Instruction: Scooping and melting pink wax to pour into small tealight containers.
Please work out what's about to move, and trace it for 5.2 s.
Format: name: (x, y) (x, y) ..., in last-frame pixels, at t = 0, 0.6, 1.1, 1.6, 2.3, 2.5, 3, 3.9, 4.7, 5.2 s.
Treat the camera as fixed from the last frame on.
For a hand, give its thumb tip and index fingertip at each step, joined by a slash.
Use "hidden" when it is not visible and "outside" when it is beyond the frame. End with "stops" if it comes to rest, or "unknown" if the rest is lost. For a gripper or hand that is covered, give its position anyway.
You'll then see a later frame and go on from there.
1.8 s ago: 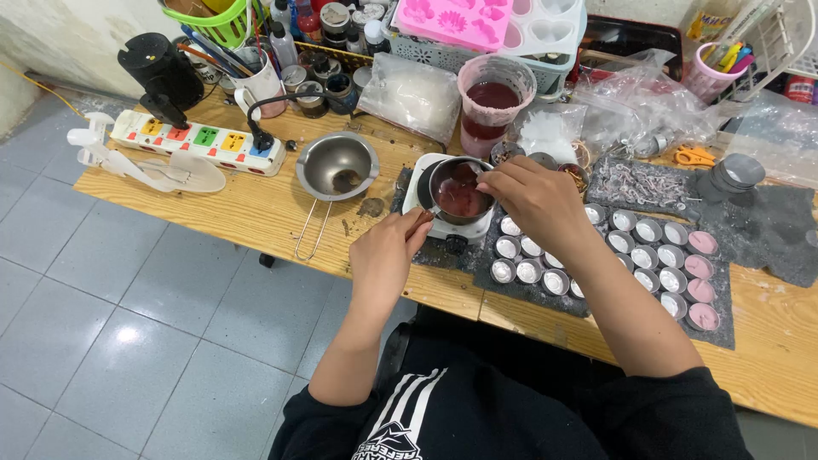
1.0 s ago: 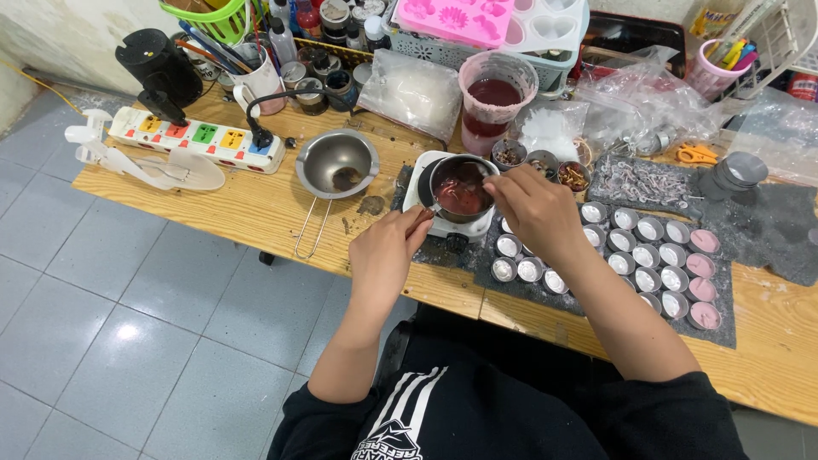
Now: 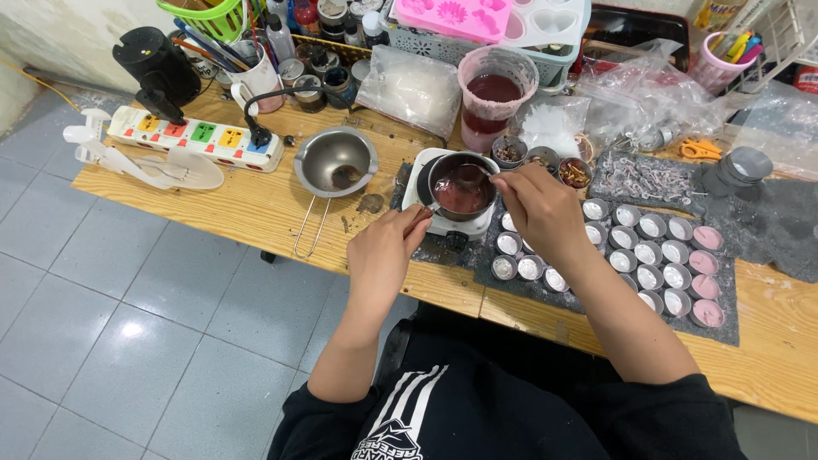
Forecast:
metal spoon: (481, 178) (480, 178) (482, 180) (478, 201) (495, 197) stops
metal tweezers: hidden hidden hidden hidden (573, 230) (579, 232) (474, 170) (464, 175) (492, 153) (510, 146)
right hand: (498, 183)/(499, 179) (500, 180)/(500, 178) (499, 184)/(503, 182) (490, 204)/(495, 202) (567, 248)/(587, 248) (576, 241)/(589, 239) (511, 170)/(498, 163) (489, 175)/(481, 167) (512, 155)/(513, 150) (527, 151)/(531, 147)

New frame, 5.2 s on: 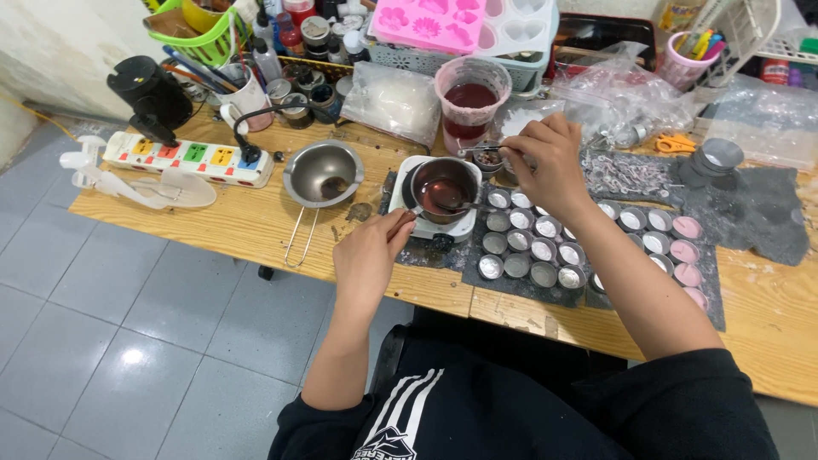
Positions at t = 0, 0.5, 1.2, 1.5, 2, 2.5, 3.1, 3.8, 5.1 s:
small steel saucepan with wooden handle: (444, 189) (448, 184) (453, 183) (455, 178) (464, 173) (464, 172) (457, 176) stops
metal spoon: (464, 206) (464, 206) (464, 206) (464, 206) (464, 206) (464, 206) (464, 206) (464, 206) (478, 157)
metal tweezers: (487, 148) (712, 154) (697, 186) (723, 181) (784, 230) (774, 223) (648, 209) (509, 229) (556, 227)
tealight tin with pink wax: (686, 227) (686, 227) (686, 227) (686, 227) (686, 227) (705, 211) (553, 186) (442, 192) (445, 188)
left hand: (413, 225)/(407, 212) (414, 220)/(408, 209) (418, 220)/(410, 207) (421, 217)/(413, 205) (431, 214)/(414, 194) (434, 222)/(425, 205) (434, 229)/(426, 209) (434, 232)/(422, 223) (426, 233)/(421, 218)
right hand: (503, 152)/(507, 149) (715, 166)/(716, 168) (687, 192)/(692, 190) (720, 185)/(729, 177) (771, 217)/(780, 217) (761, 214)/(769, 213) (634, 199)/(647, 190) (507, 229)/(514, 225) (503, 149)/(497, 146)

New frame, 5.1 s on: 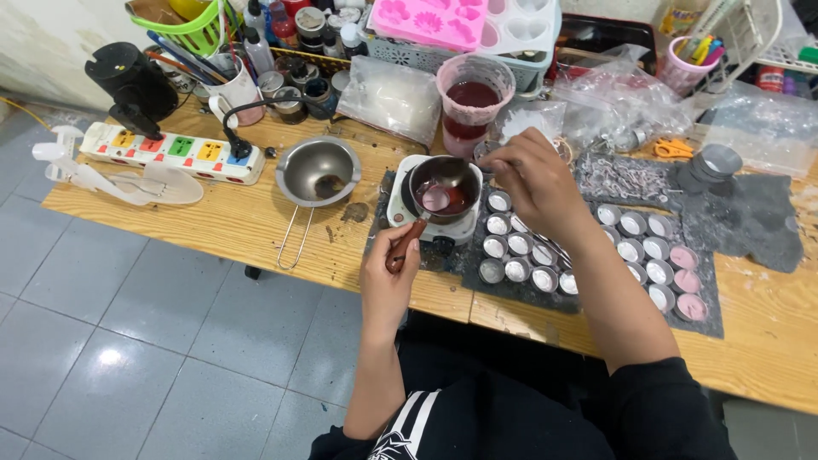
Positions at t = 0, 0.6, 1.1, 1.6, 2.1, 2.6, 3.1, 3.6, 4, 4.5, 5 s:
metal spoon: (469, 170) (456, 173) (453, 173) (450, 177) (459, 184) (471, 180) (470, 184) (459, 172) (459, 170) (451, 182) (463, 184)
tealight tin with pink wax: (436, 198) (432, 192) (435, 190) (438, 190) (450, 194) (457, 194) (451, 200) (444, 189) (441, 190) (441, 193) (453, 193)
right hand: (494, 162)/(488, 159) (484, 181)/(475, 174) (472, 191)/(468, 180) (476, 199)/(466, 184) (483, 200)/(476, 186) (498, 188)/(493, 177) (500, 187)/(491, 177) (485, 185)/(478, 172) (483, 186)/(482, 175) (480, 203)/(470, 188) (491, 200)/(481, 185)

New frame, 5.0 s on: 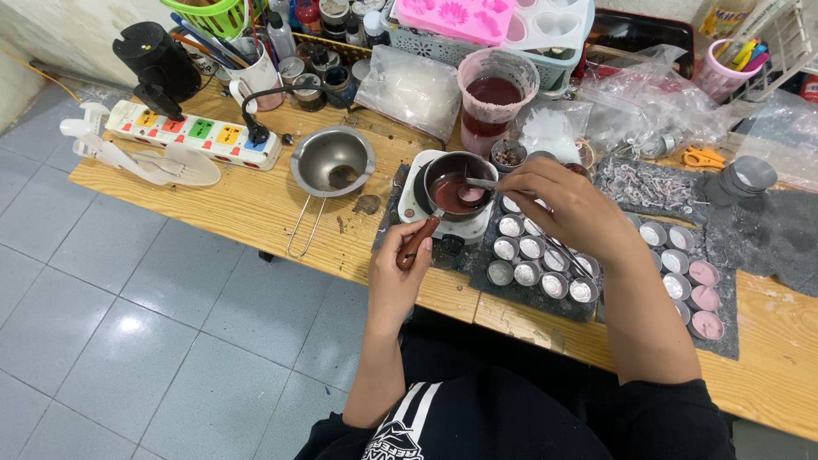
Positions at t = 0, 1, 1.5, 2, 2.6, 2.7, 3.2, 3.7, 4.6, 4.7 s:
metal spoon: (482, 184) (485, 161) (477, 191) (486, 167) (477, 168) (476, 168) (470, 174) (474, 180) stops
tealight tin with pink wax: (470, 193) (456, 186) (458, 185) (461, 192) (443, 192) (443, 193) (442, 199) (443, 191) (451, 176) (449, 172)
left hand: (430, 242)/(423, 224) (402, 215)/(402, 207) (395, 211)/(391, 200) (399, 211)/(393, 202) (400, 215)/(398, 206) (400, 216)/(398, 206) (406, 217)/(395, 211) (412, 200)/(401, 197) stops
right hand: (510, 202)/(501, 186) (512, 181)/(510, 168) (508, 195)/(496, 183) (529, 176)/(521, 168) (502, 188)/(500, 178) (501, 187)/(500, 177) (496, 187)/(495, 179) (491, 187)/(492, 182) (510, 168)/(508, 170) (503, 168)/(502, 168)

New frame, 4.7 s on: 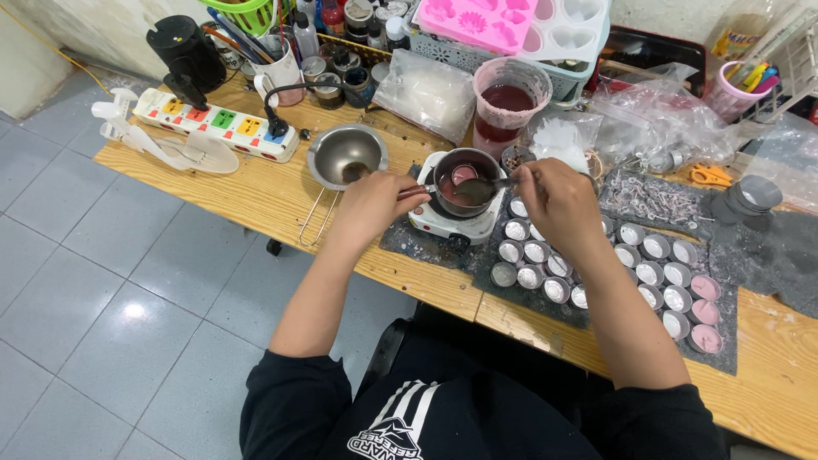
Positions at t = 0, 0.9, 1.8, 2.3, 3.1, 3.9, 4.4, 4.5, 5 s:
metal tweezers: (567, 262) hidden hidden hidden (583, 241) (478, 167) (484, 166) (486, 167) (490, 169)
right hand: (518, 174)/(517, 175) (508, 183)/(507, 177) (509, 181)/(513, 180) (524, 174)/(520, 182) (578, 250)/(588, 245) (496, 169)/(500, 157) (501, 164)/(506, 161) (508, 164)/(514, 162) (516, 165)/(519, 165)

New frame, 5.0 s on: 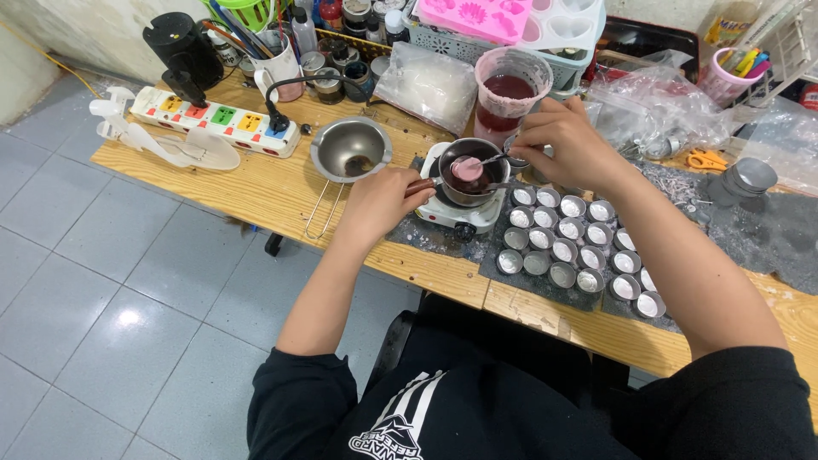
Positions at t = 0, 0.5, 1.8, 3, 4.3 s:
metal tweezers: (493, 158) (484, 152) (528, 162) (536, 161) hidden
tealight tin with pink wax: (467, 169) (461, 166) (498, 165) (506, 164) hidden
left hand: (433, 193)/(412, 192) (433, 192)/(412, 191) (434, 188)/(415, 189) (436, 188)/(422, 189) (439, 186)/(424, 177)
right hand: (517, 155)/(520, 155) (498, 154)/(515, 141) (548, 173)/(553, 172) (556, 173)/(564, 170) (761, 224)/(761, 231)

